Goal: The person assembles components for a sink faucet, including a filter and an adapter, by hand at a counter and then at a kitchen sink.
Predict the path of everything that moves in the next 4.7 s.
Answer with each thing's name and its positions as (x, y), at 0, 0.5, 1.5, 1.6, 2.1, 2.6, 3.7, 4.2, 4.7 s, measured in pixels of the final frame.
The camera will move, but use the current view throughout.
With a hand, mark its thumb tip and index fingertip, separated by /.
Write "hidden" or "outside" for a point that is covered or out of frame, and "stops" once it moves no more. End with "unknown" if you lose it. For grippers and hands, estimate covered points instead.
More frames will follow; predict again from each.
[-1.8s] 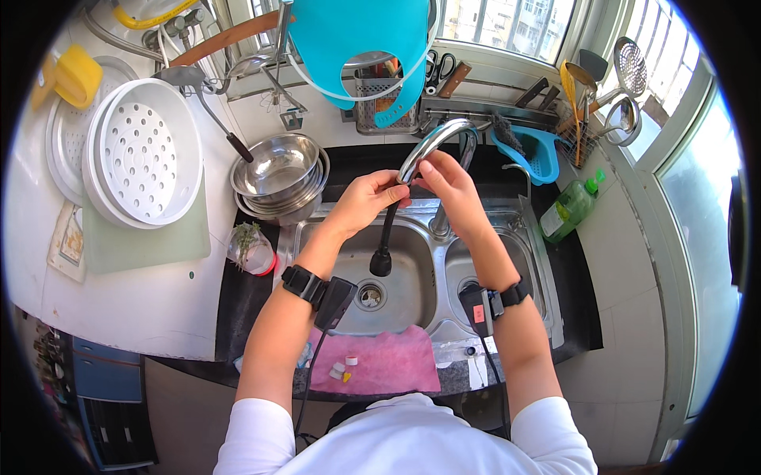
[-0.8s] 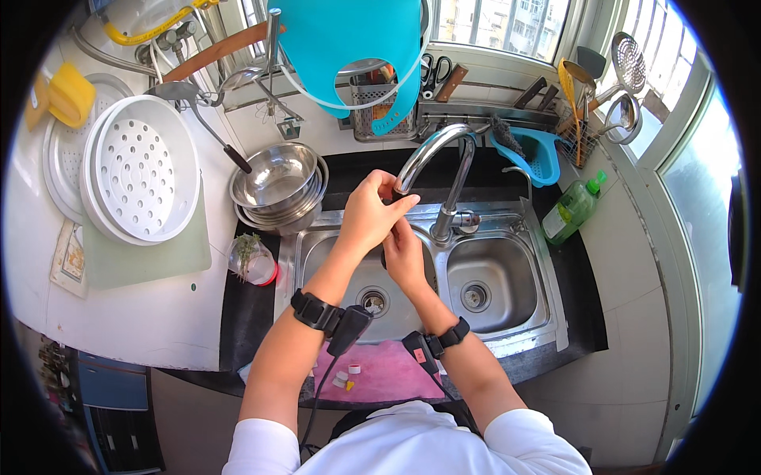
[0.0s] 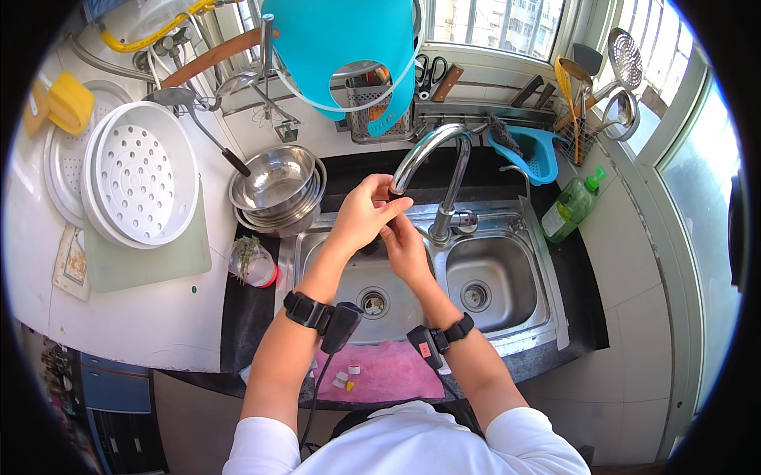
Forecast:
black flexible faucet extender: (380, 232) (371, 238) (371, 243) (371, 243) (376, 247) (390, 270) hidden (427, 373) (427, 373)
white faucet adapter with yellow clamp key: (341, 380) (341, 380) (341, 380) (341, 380) (341, 380) (341, 380) (359, 353) (400, 233) (390, 198)
left hand: (405, 200)/(396, 186) (403, 197)/(395, 191) (400, 198)/(397, 200) (400, 197)/(397, 199) (398, 194)/(403, 195) (397, 234)/(393, 224) (358, 360)/(356, 337) (399, 247)/(397, 223) (386, 206)/(387, 187)
right hand: (379, 224)/(384, 220) (376, 226)/(379, 227) (376, 227)/(374, 227) (376, 227)/(374, 227) (381, 229)/(375, 230) (387, 264)/(386, 266) (375, 359)/(369, 338) (406, 247)/(401, 230) (416, 186)/(415, 172)

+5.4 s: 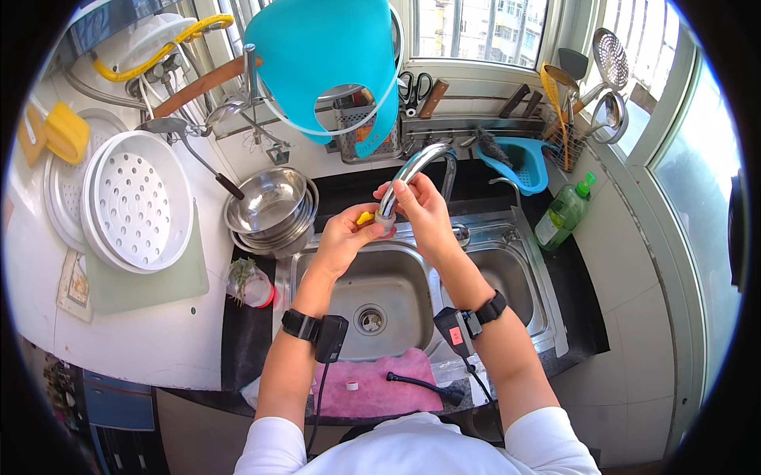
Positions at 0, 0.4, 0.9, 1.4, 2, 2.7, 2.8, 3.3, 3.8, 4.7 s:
white faucet adapter with yellow clamp key: (383, 218) (369, 231) (358, 269) (352, 284) (354, 297) (341, 314) (341, 315) (361, 309) (380, 304) (360, 313)
left hand: (381, 226)/(384, 206) (374, 241)/(371, 220) (365, 279)/(360, 254) (358, 289)/(358, 266) (354, 301)/(357, 279) (341, 323)/(338, 292) (342, 323)/(339, 293) (362, 320)/(360, 285) (374, 312)/(373, 280) (359, 315)/(363, 292)
right hand: (397, 182)/(393, 185) (395, 189)/(390, 186) (380, 261)/(377, 251) (369, 287)/(371, 275) (368, 298)/(363, 291) (382, 308)/(373, 301) (381, 311)/(373, 303) (374, 316)/(363, 306) (401, 294)/(379, 300) (366, 324)/(374, 313)

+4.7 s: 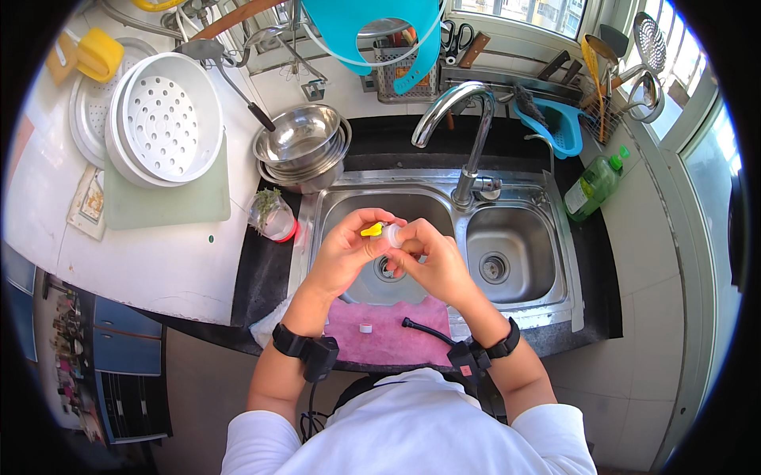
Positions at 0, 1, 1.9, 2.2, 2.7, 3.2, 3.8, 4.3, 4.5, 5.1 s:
white faucet adapter with yellow clamp key: (388, 234) (377, 230) (390, 241) (397, 241) (401, 206) (413, 146) (415, 142) (419, 192) (422, 202) (408, 202)
small white insert sleeve: (395, 236) (428, 226) (398, 243) (407, 242) (480, 203) (484, 217) (482, 221) (456, 202) (430, 204) (414, 203)
left hand: (385, 239)/(391, 217) (368, 233)/(376, 212) (385, 246)/(393, 225) (392, 246)/(401, 226) (389, 209)/(398, 186) (406, 144)/(412, 134) (406, 136)/(413, 129) (407, 185)/(420, 177) (414, 200)/(427, 187) (400, 202)/(412, 187)
right hand: (391, 252)/(401, 241) (443, 223)/(431, 226) (396, 262)/(395, 247) (403, 259)/(405, 249) (474, 215)/(477, 216) (481, 223)/(479, 225) (479, 227)/(477, 229) (458, 214)/(458, 205) (437, 211)/(441, 205) (425, 209)/(429, 201)

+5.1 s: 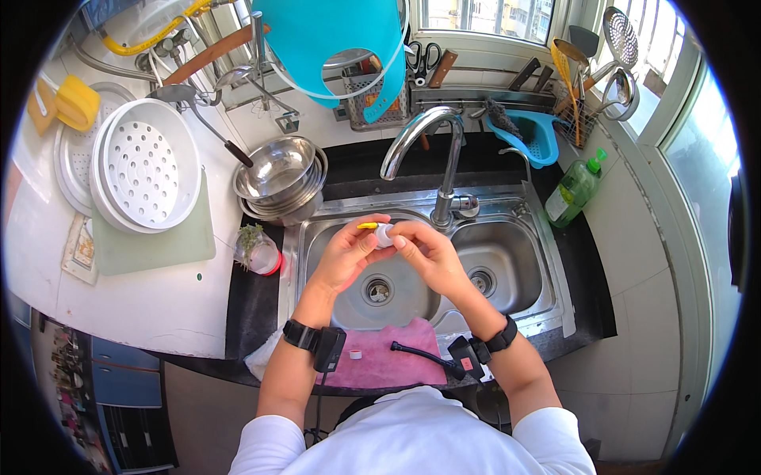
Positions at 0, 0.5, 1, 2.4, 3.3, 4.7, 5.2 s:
white faucet adapter with yellow clamp key: (382, 234) (386, 238) (381, 237) (384, 174) (377, 213) (369, 265) (368, 274)
small white insert sleeve: (388, 235) (390, 238) hidden hidden (383, 213) (405, 259) (414, 278)
left hand: (375, 235)/(386, 218) (385, 250)/(390, 222) (381, 246)/(383, 224) (388, 180)/(381, 167) (383, 225)/(380, 201) (368, 280)/(371, 252) (367, 290)/(372, 258)
right hand: (399, 240)/(402, 232) (400, 237)/(386, 237) (387, 243)/(384, 237) (418, 171)/(402, 178) (395, 218)/(394, 207) (398, 272)/(401, 264) (412, 266)/(415, 273)

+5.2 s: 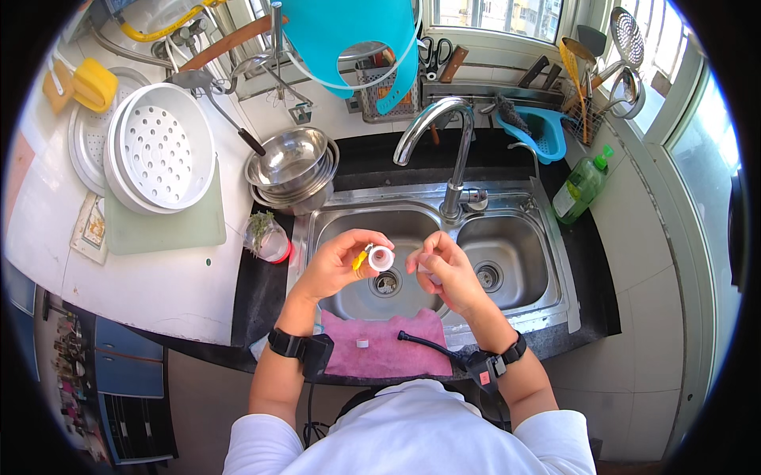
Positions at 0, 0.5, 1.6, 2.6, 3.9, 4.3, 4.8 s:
white faucet adapter with yellow clamp key: (379, 258) (383, 257) (382, 282) (394, 298) (401, 160) (407, 152) (403, 154)
left hand: (379, 273)/(384, 241) (381, 276)/(382, 242) (381, 291)/(388, 270) (389, 309)/(396, 288) (395, 158)/(401, 150) (399, 146)/(407, 142) (406, 161)/(397, 145)
right hand: (423, 251)/(426, 258) (405, 260)/(401, 262) (389, 282)/(395, 274) (396, 300)/(399, 296) (444, 283)/(440, 290) (445, 192)/(436, 195) (420, 127)/(426, 144)

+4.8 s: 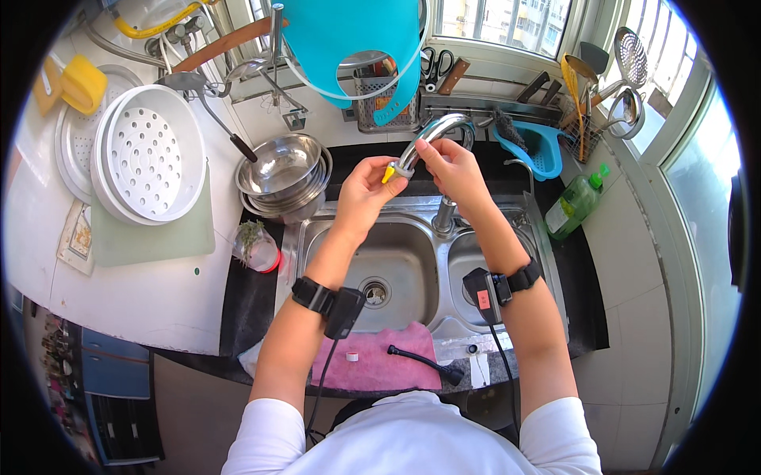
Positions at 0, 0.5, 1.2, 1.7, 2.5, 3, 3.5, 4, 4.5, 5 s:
left hand: (404, 179)/(395, 161) (413, 189)/(406, 162) (394, 173)/(399, 162) (395, 169)/(398, 158) (393, 167)/(396, 158) (393, 166)/(397, 158) (391, 163)/(396, 157) (393, 165)/(400, 158) (396, 173)/(401, 160) (405, 177)/(404, 159)
right hand: (420, 144)/(425, 162) (423, 191)/(432, 172) (427, 175)/(424, 175) (425, 174)/(420, 184) (424, 187)/(419, 182) (421, 183)/(419, 183) (421, 187)/(424, 173) (423, 172)/(416, 187) (419, 191)/(421, 174) (429, 170)/(422, 196)

